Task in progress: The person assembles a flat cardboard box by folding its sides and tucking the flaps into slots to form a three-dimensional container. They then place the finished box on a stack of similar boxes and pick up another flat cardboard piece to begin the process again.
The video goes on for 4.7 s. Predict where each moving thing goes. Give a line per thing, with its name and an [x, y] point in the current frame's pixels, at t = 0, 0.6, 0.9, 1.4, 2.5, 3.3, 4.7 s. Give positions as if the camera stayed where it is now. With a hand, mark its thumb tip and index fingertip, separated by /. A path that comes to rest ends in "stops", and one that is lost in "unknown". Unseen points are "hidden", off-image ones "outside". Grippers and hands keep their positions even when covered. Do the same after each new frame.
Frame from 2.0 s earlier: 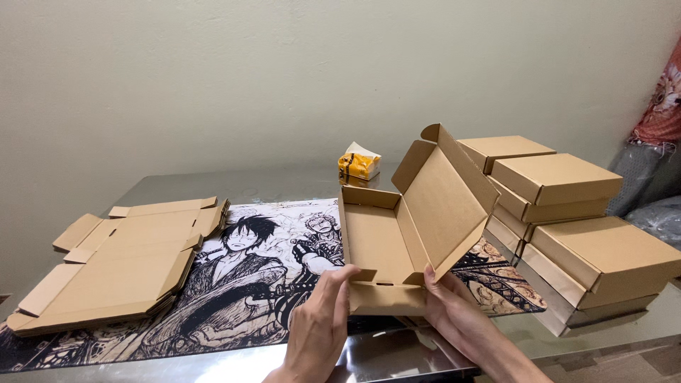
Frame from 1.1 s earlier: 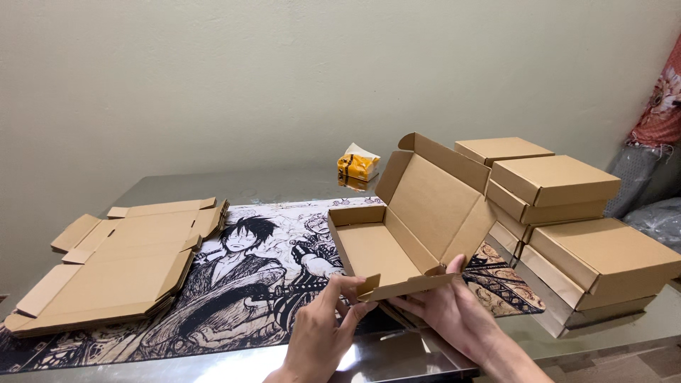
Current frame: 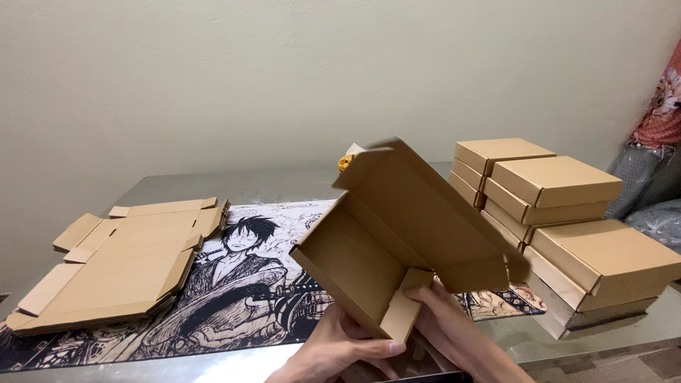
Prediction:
brown cardboard mailer box: [392, 243] [420, 260] [420, 261] [420, 265] [431, 272] [386, 256] [371, 246]
left hand: [407, 349]/[393, 324] [408, 356]/[388, 314] [399, 353]/[395, 326] [397, 353]/[392, 332] [392, 355]/[391, 340] [393, 342]/[383, 334] [391, 333]/[376, 328]
right hand: [406, 297]/[413, 287] [394, 304]/[391, 294] [397, 304]/[392, 292] [397, 307]/[402, 306] [391, 307]/[403, 322] [398, 290]/[392, 277] [398, 281]/[393, 295]

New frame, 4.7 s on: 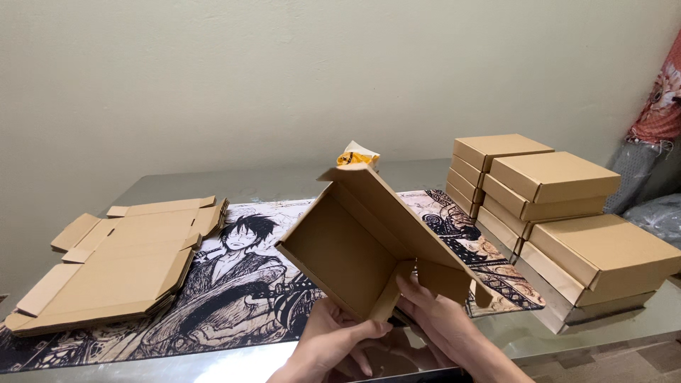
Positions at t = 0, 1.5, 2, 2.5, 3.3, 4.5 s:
brown cardboard mailer box: [370, 245] [385, 243] [389, 245] [390, 245] [384, 245] [377, 275]
left hand: [391, 332]/[376, 326] [346, 283]/[328, 248] [356, 292]/[334, 250] [359, 295]/[338, 259] [351, 287]/[336, 266] [345, 279]/[334, 267]
right hand: [398, 279]/[392, 293] [446, 255]/[425, 251] [447, 254]/[425, 250] [446, 258]/[430, 257] [441, 258]/[433, 247] [474, 257]/[434, 247]

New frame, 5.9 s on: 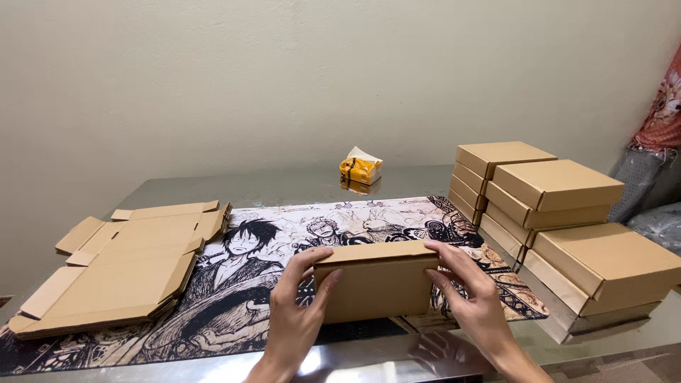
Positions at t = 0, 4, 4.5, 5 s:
brown cardboard mailer box: [376, 279] [624, 245] stops
flat cardboard box blank: [128, 261] [332, 172] [377, 266] [370, 261]
left hand: [339, 280]/[333, 258] [280, 265]/[308, 249] [297, 306]/[321, 302] [338, 309]/[316, 313]
right hand: [430, 279]/[426, 247] outside/[673, 168] [467, 284]/[461, 269] [451, 289]/[457, 290]

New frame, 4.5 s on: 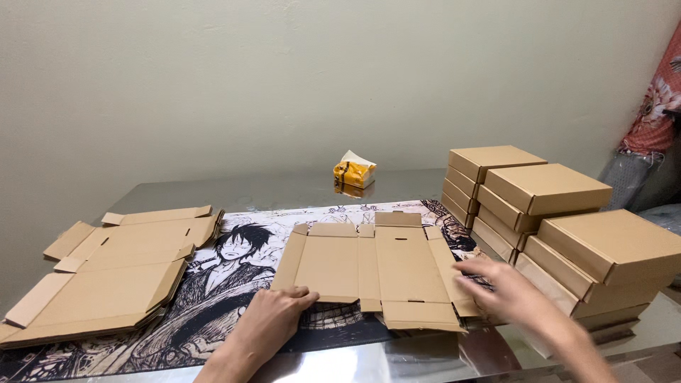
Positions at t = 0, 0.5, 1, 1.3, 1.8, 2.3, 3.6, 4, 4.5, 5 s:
flat cardboard box blank: [369, 268] [363, 263] [348, 251] [349, 251] [361, 247] stops
left hand: [289, 309]/[314, 305] [331, 312]/[309, 316] [323, 305]/[304, 282] [323, 307]/[314, 280] [330, 312]/[334, 287] stops
right hand: [458, 286]/[452, 271] [443, 290]/[449, 292] [435, 295]/[428, 273] [436, 288]/[431, 280] [460, 280]/[445, 263] [449, 287]/[438, 268] [436, 288]/[435, 273] [431, 292]/[429, 269] [428, 296]/[428, 269] [424, 291]/[429, 283]

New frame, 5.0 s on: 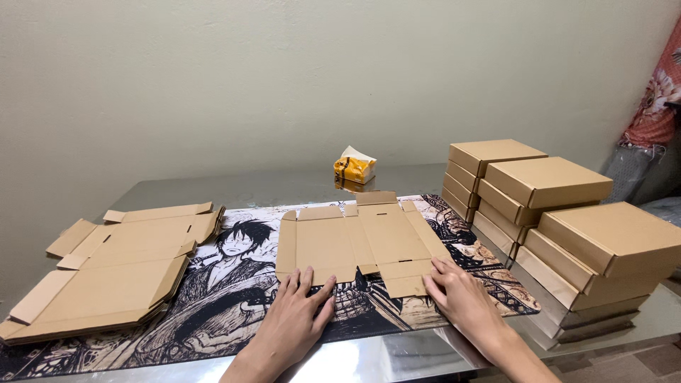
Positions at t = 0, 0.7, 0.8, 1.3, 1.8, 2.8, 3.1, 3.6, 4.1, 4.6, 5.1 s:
flat cardboard box blank: [360, 244] [362, 244] [362, 244] [364, 244] [366, 245] [368, 245] [368, 246] [361, 247] [361, 247] [338, 264] [338, 263]
left hand: [334, 308]/[336, 282] [335, 310]/[338, 284] [335, 310]/[338, 284] [335, 310]/[338, 284] [337, 311]/[341, 287] [340, 312]/[343, 291] [351, 321]/[350, 301] [360, 328]/[352, 316] [364, 333]/[357, 316] [401, 372]/[410, 336] [394, 362]/[398, 314]
right hand: [425, 285]/[429, 278] [416, 287]/[410, 266] [415, 292]/[411, 266] [405, 291]/[399, 283] [400, 296]/[388, 275] [397, 302]/[390, 282] [396, 297]/[391, 267] [393, 296]/[384, 275] [388, 302]/[373, 283] [386, 302]/[377, 282] [383, 308]/[376, 282]

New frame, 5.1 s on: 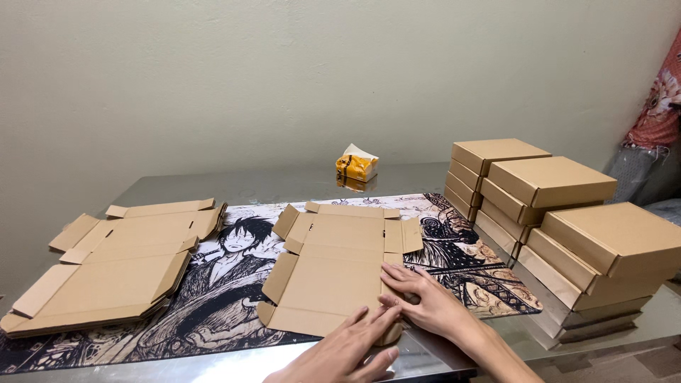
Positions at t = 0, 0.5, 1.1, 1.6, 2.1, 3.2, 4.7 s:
flat cardboard box blank: [340, 261] [359, 255] [356, 252] [356, 251] [354, 249] [342, 248] [352, 253]
left hand: [396, 360]/[400, 312] [329, 307]/[334, 288] [329, 315]/[330, 280] [332, 311]/[330, 282] [340, 307]/[332, 283] [363, 336]/[376, 313] [342, 311]/[339, 283]
right hand: [385, 305]/[378, 280] [417, 288]/[404, 271] [414, 292]/[403, 269] [415, 286]/[405, 269] [407, 306]/[413, 296] [409, 286]/[412, 264] [419, 290]/[419, 263]

